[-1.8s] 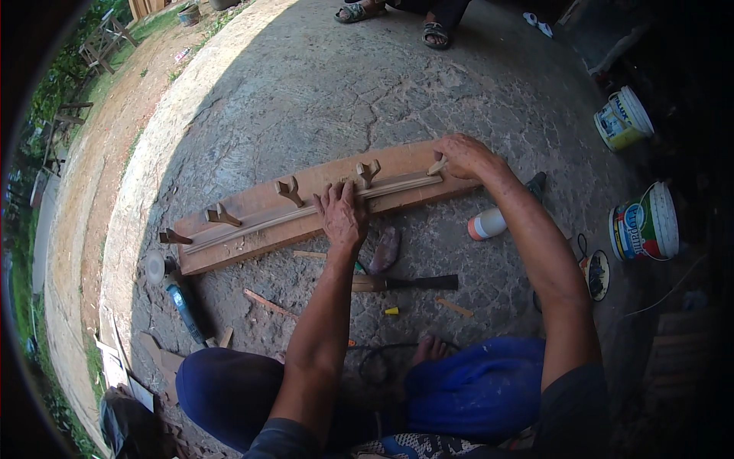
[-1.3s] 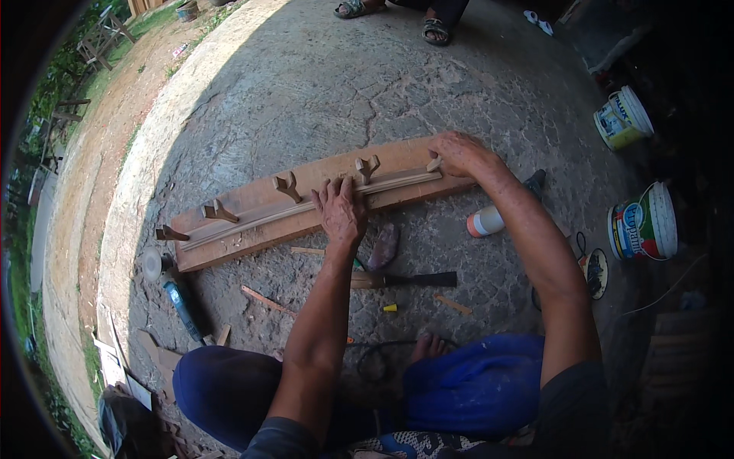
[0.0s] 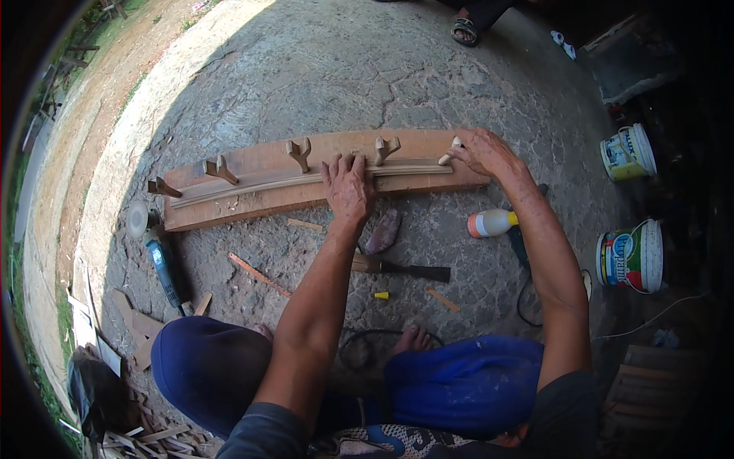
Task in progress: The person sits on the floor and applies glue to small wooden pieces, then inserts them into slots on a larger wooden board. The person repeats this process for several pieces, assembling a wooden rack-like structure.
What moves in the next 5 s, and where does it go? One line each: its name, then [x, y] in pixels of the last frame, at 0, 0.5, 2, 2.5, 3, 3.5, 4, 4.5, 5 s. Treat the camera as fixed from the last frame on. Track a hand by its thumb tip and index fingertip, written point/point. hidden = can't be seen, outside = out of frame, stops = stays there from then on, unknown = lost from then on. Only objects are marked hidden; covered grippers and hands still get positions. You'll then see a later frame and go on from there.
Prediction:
left hand: [369, 175]/[360, 155] [367, 174]/[358, 155] [366, 174]/[357, 154] [368, 173]/[362, 154] [362, 173]/[353, 154] [362, 173]/[352, 153] [361, 178]/[350, 153] [437, 153]/[421, 131] [438, 131]/[432, 125]
right hand: [450, 154]/[456, 135] [468, 163]/[455, 138] [455, 155]/[458, 135] [469, 155]/[460, 127] [462, 149]/[459, 146] [458, 148]/[452, 144] [464, 111]/[470, 81] [446, 270]/[444, 260] [441, 274]/[439, 262]

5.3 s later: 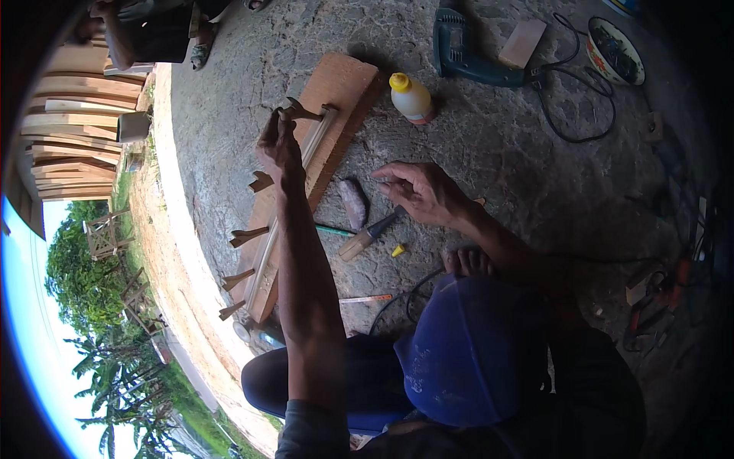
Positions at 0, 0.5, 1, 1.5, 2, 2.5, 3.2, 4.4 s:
forked wooden peg: [302, 111] [299, 122] [331, 110] [340, 107] [337, 108] [336, 109] [295, 118] [302, 114]
left hand: [283, 113]/[288, 110] [313, 127]/[289, 120] [336, 135]/[322, 125] [346, 136]/[325, 122] [344, 135]/[326, 123] [344, 133]/[324, 121] [335, 139]/[320, 123] [330, 135]/[314, 125]
right hand: [383, 189]/[376, 176] [305, 111]/[288, 108] [327, 98]/[331, 93] [346, 98]/[341, 98] [348, 102]/[340, 100] [351, 94]/[347, 97] [277, 133]/[279, 116] [307, 102]/[309, 106]

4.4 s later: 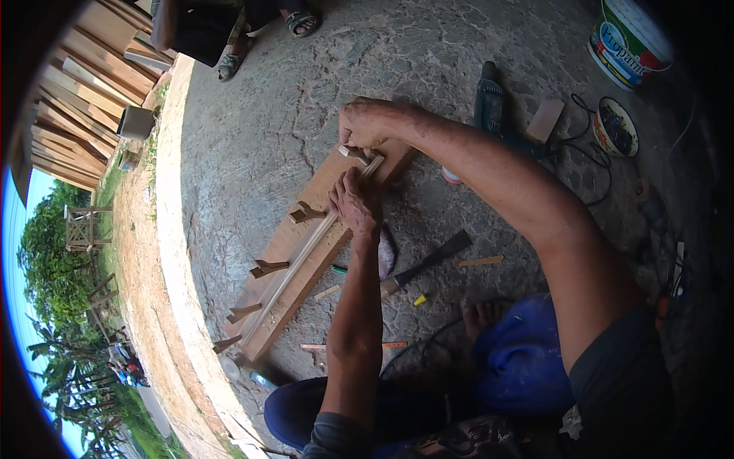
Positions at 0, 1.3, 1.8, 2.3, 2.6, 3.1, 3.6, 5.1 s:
left hand: [367, 180]/[351, 168] [335, 149]/[339, 162] [333, 148]/[338, 159] [334, 147]/[334, 159] [341, 140]/[350, 155] [336, 144]/[341, 158] [336, 144]/[331, 155] [423, 211]/[420, 225]
right hand: [358, 143]/[357, 148] [352, 143]/[357, 144] [339, 124]/[339, 117] [338, 136]/[355, 134] [343, 103]/[346, 102] [346, 89]/[341, 85] [338, 100]/[343, 102] [315, 64]/[314, 65]

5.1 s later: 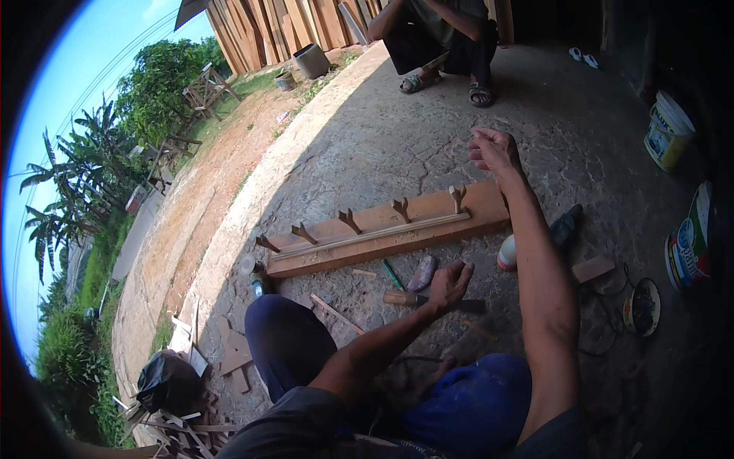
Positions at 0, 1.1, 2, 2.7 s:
forked wooden peg: [304, 233] [307, 233] [307, 224] [352, 256]
left hand: [474, 264]/[465, 274] [336, 258]/[315, 242] [330, 251]/[319, 234] [353, 255]/[358, 264]
right hand: [478, 131]/[477, 131] [316, 236]/[312, 218] [312, 210]/[326, 221] [512, 284]/[544, 281]

